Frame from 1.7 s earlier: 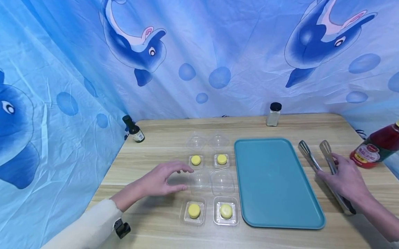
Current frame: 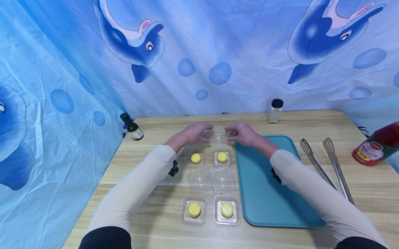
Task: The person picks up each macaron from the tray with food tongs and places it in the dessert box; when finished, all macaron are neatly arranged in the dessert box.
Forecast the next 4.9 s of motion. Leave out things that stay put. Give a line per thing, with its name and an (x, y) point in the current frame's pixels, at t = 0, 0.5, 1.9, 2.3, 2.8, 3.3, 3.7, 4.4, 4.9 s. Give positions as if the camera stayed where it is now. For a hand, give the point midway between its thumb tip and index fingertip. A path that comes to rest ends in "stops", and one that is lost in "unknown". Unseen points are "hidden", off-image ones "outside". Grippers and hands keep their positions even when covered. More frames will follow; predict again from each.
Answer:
clear plastic lid: (219, 139) (220, 135) (220, 130) (220, 131) (221, 135) (222, 142) (222, 150) (222, 155) (222, 156)
left hand: (208, 135) (211, 131) (209, 128) (210, 131) (212, 133) (213, 141) (213, 150) (214, 156) (214, 158)
right hand: (223, 135) (223, 130) (224, 124) (223, 129) (224, 132) (224, 139) (223, 149) (223, 155) (223, 157)

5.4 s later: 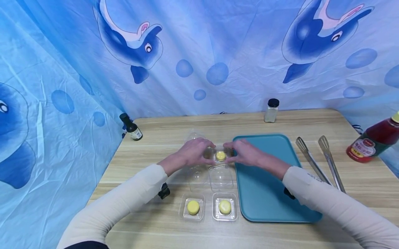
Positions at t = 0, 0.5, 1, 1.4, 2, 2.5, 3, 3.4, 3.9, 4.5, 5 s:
left hand: (212, 157) (212, 157) (212, 158) (211, 155) (188, 129) (181, 134) (184, 136) (184, 134) (184, 129) stops
right hand: (220, 156) (221, 159) (221, 158) (220, 152) (210, 137) (201, 136) (197, 137) (196, 133) (198, 128) (199, 127) (195, 124)

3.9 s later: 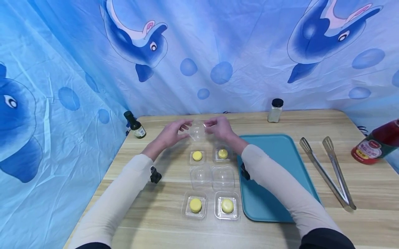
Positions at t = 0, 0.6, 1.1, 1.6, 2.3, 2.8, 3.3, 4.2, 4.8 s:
clear plastic lid: (197, 131) (198, 128) (197, 128) (197, 132) (197, 142) (197, 152) stops
left hand: (187, 128) (186, 127) (185, 128) (186, 131) (190, 141) (191, 151) (191, 155) (191, 155) (207, 161)
right hand: (202, 127) (203, 126) (199, 123) (199, 128) (197, 140) (198, 151) (197, 154) (197, 151) (215, 164)

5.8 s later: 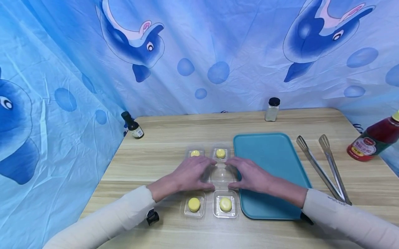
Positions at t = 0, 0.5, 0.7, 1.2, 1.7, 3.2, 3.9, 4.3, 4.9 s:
clear plastic lid: (221, 176) (222, 175) (222, 172) (222, 166) (221, 161) (223, 183) (225, 204) stops
left hand: (212, 177) (215, 176) (215, 172) (213, 165) (209, 158) (215, 186) (218, 209) (218, 209) (217, 200)
right hand: (223, 176) (224, 175) (224, 171) (228, 161) (228, 162) (225, 185) (227, 207) (227, 207) (227, 198)

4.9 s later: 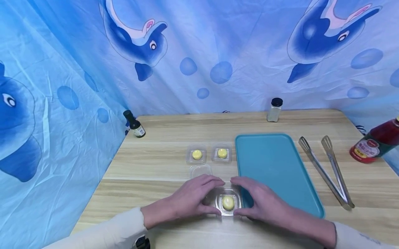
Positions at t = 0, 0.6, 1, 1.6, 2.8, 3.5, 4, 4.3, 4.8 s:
clear plastic lid: (201, 172) (201, 172) (201, 175) (201, 173) (202, 160) (200, 159) (199, 166) (197, 180) (197, 202)
left hand: (220, 200) (196, 169) (192, 173) (193, 176) (190, 159) (188, 160) (191, 167) (191, 183) (187, 205)
right hand: (229, 198) (213, 175) (206, 174) (204, 174) (210, 161) (203, 159) (202, 166) (200, 182) (197, 206)

